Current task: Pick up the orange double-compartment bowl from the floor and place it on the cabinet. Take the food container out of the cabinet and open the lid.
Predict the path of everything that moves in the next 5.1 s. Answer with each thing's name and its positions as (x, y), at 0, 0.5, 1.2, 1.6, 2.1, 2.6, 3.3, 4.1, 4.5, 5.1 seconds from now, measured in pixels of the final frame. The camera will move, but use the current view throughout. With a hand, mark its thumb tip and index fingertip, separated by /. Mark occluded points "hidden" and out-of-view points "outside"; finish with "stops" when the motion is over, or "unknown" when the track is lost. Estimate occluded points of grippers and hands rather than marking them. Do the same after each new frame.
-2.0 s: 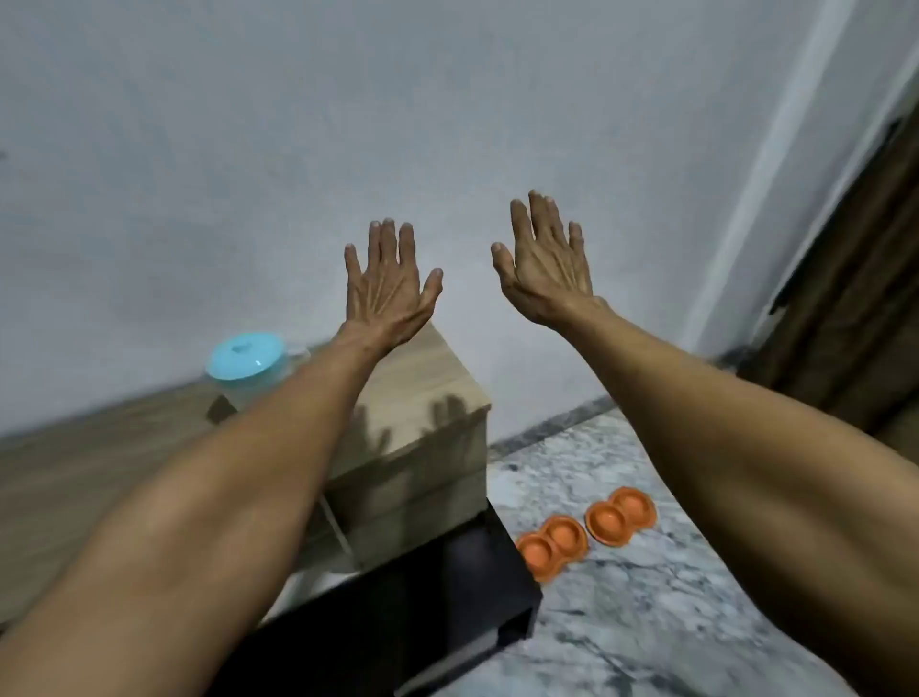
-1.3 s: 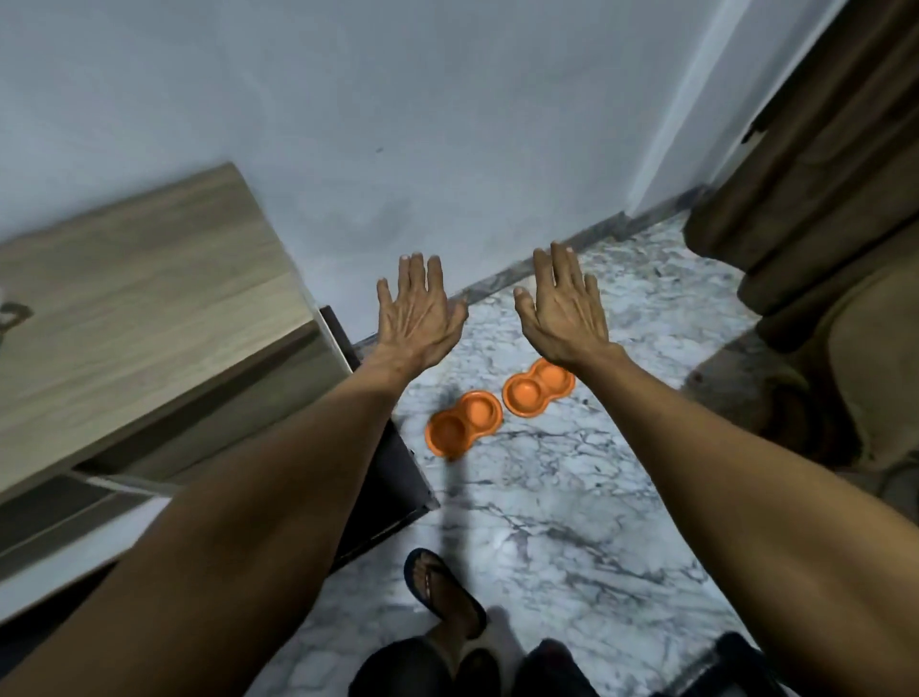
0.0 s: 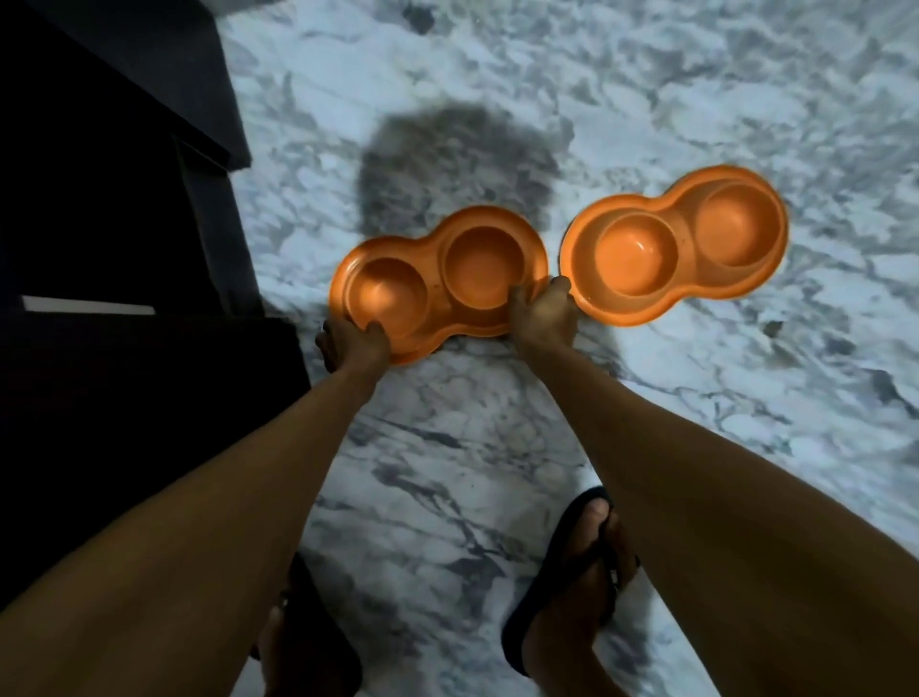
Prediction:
orange double pet bowl: (438, 283) (475, 184) hidden hidden hidden hidden hidden hidden hidden hidden
left hand: (374, 324)/(346, 322) (301, 238)/(281, 259) unknown
right hand: (520, 288)/(547, 290) (664, 146)/(709, 182) unknown

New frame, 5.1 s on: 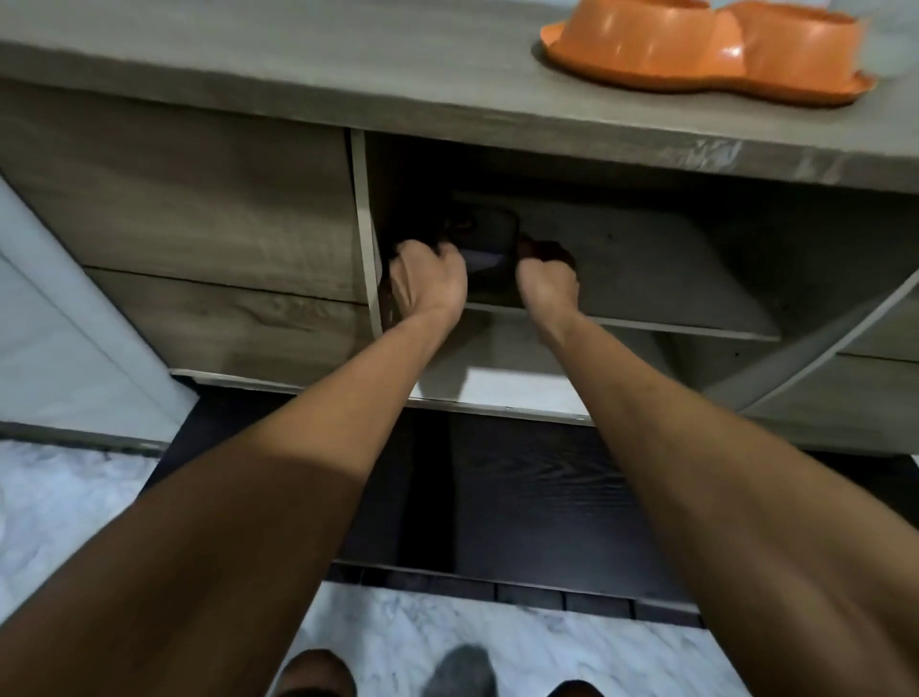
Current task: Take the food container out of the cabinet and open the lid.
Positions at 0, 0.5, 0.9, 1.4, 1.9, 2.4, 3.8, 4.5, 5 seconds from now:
clear plastic food container: (477, 256) (482, 290) (536, 277) outside outside outside outside (426, 20) (423, 3)
blue-rimmed container lid with sticker: (474, 230) (482, 255) (531, 229) outside outside outside outside outside outside
left hand: (436, 241)/(420, 251) (441, 260)/(422, 276) (436, 256)/(399, 293) outside outside outside outside outside/(373, 35) outside/(341, 9)
right hand: (526, 245)/(524, 253) (541, 281)/(529, 292) (653, 292)/(602, 308) outside outside outside outside outside/(431, 12) outside

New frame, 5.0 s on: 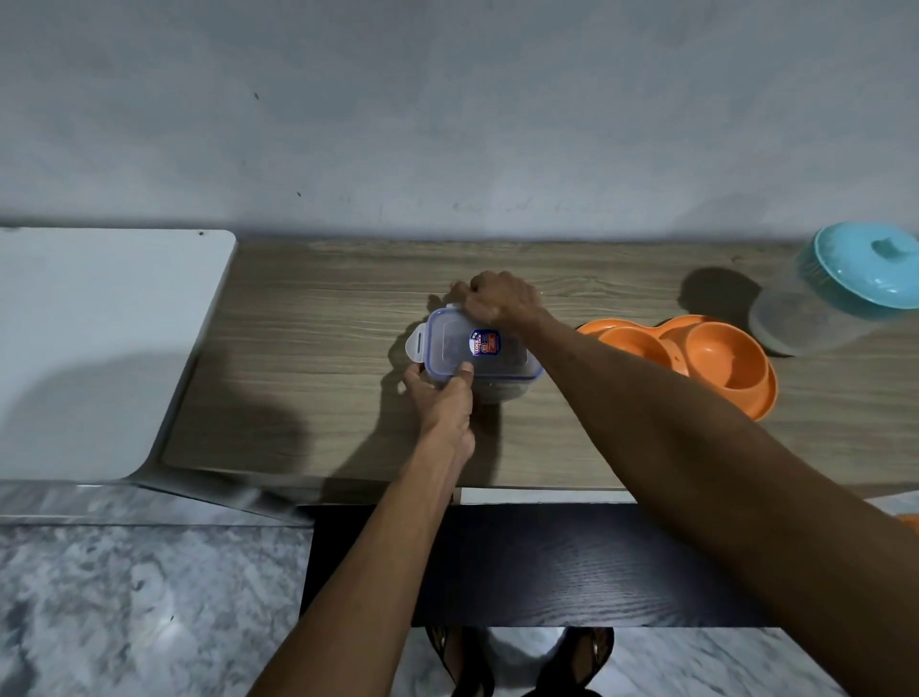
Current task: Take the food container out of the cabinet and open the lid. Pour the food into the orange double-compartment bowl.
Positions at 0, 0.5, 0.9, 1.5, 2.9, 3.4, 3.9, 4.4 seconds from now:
clear plastic food container: (485, 362) (482, 360) (483, 362) (481, 354) (738, 316) (763, 322) (762, 328) (760, 332)
blue-rimmed container lid with sticker: (484, 343) (482, 342) (484, 288) (476, 279) stops
left hand: (471, 372)/(428, 360) (445, 358)/(446, 367) (431, 358)/(437, 345) (435, 362)/(427, 337) (591, 392)/(562, 378) (598, 406)/(586, 388) stops
right hand: (458, 283)/(476, 303) (535, 335)/(543, 350) (539, 283)/(543, 275) (518, 281)/(517, 281) (767, 294)/(786, 308) (767, 298)/(794, 308) (744, 325)/(782, 322) (739, 334)/(783, 326)

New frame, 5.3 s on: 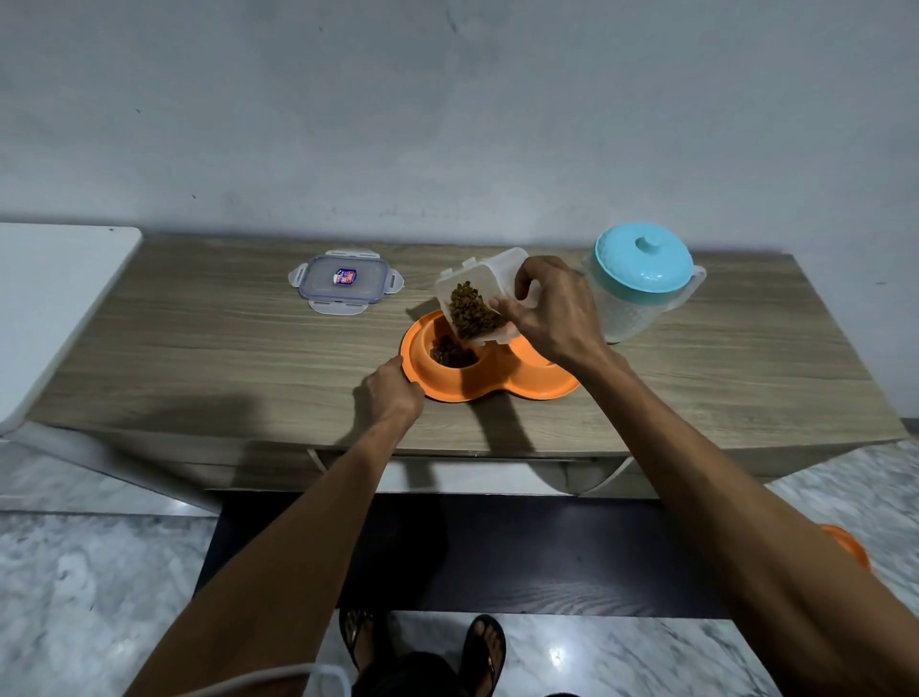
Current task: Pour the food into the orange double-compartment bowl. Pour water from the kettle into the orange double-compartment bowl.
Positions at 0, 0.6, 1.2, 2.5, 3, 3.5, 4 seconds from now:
clear plastic food container: (484, 297) (479, 262) (450, 271) stops
water pitcher with blue lid: (639, 277) (639, 277) (639, 277) (629, 281) (622, 284) (607, 283) (602, 287)
left hand: (410, 383)/(411, 363) (449, 395)/(414, 360) (442, 396)/(412, 353) (550, 369)/(503, 318) stops
right hand: (494, 300)/(522, 298) (524, 243)/(532, 249) (493, 258)/(497, 263) (690, 253)/(677, 272) (666, 222)/(674, 252) (628, 208)/(648, 240) (617, 208)/(634, 241)

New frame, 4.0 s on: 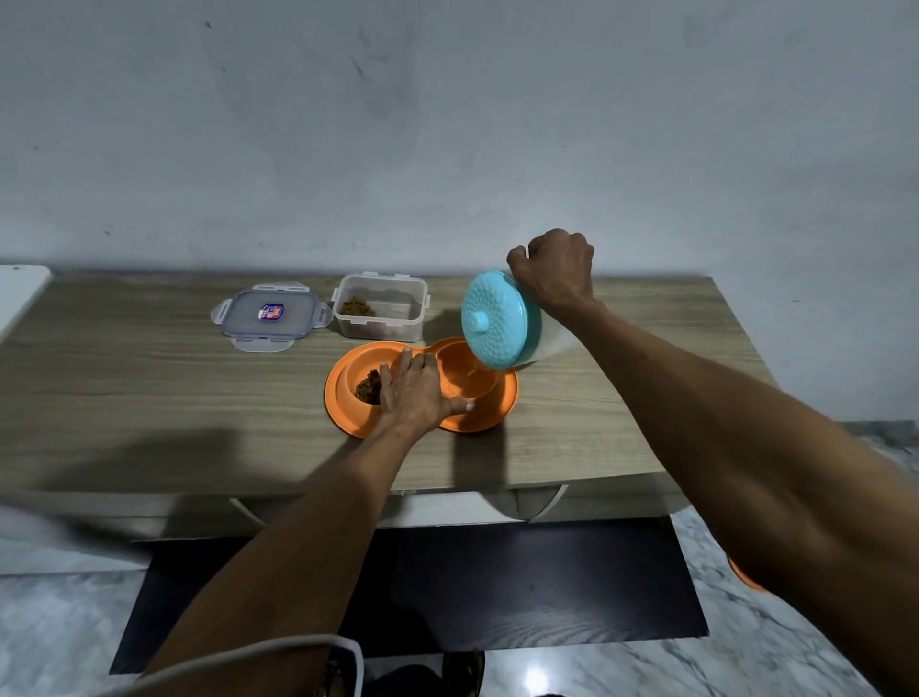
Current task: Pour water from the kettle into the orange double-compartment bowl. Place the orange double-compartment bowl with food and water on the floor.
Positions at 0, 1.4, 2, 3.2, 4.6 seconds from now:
orange double pet bowl: (421, 387) (421, 387) (421, 387) (421, 387) (644, 459)
water pitcher with blue lid: (517, 319) (518, 314) (549, 313) stops
left hand: (472, 401)/(430, 350) (474, 402)/(431, 349) (474, 402)/(429, 350) (426, 380)/(386, 359) (573, 439)/(538, 450)
right hand: (526, 243)/(541, 275) (527, 241)/(537, 268) (597, 274)/(601, 288) (629, 352)/(615, 364) (749, 477)/(754, 492)

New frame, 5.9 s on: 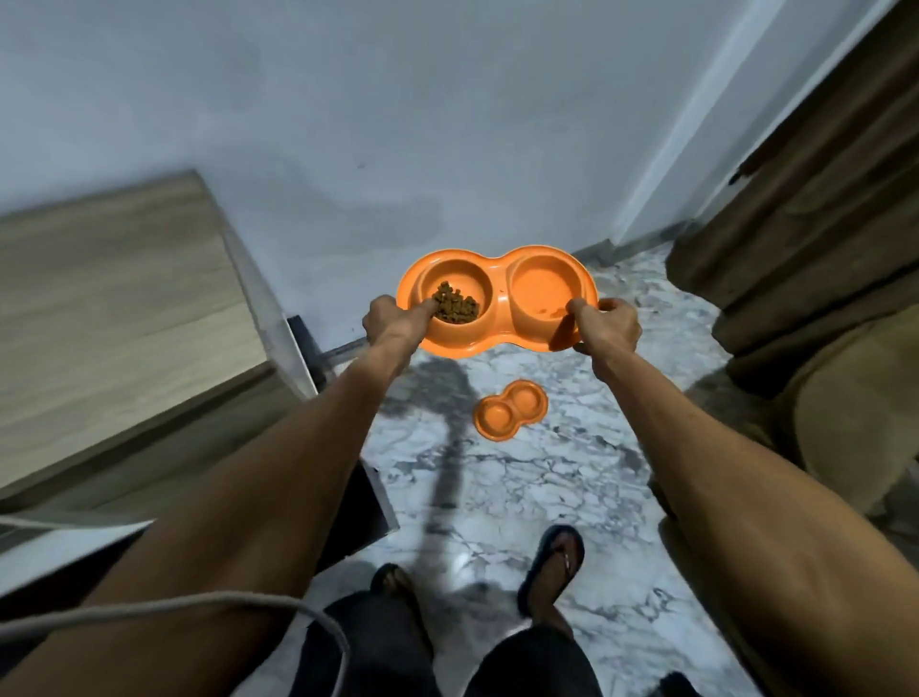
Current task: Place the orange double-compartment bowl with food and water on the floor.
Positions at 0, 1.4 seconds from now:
orange double pet bowl: (498, 300) (428, 435)
left hand: (431, 298)/(415, 315) (400, 449)/(398, 453)
right hand: (570, 298)/(588, 305) (452, 429)/(460, 431)

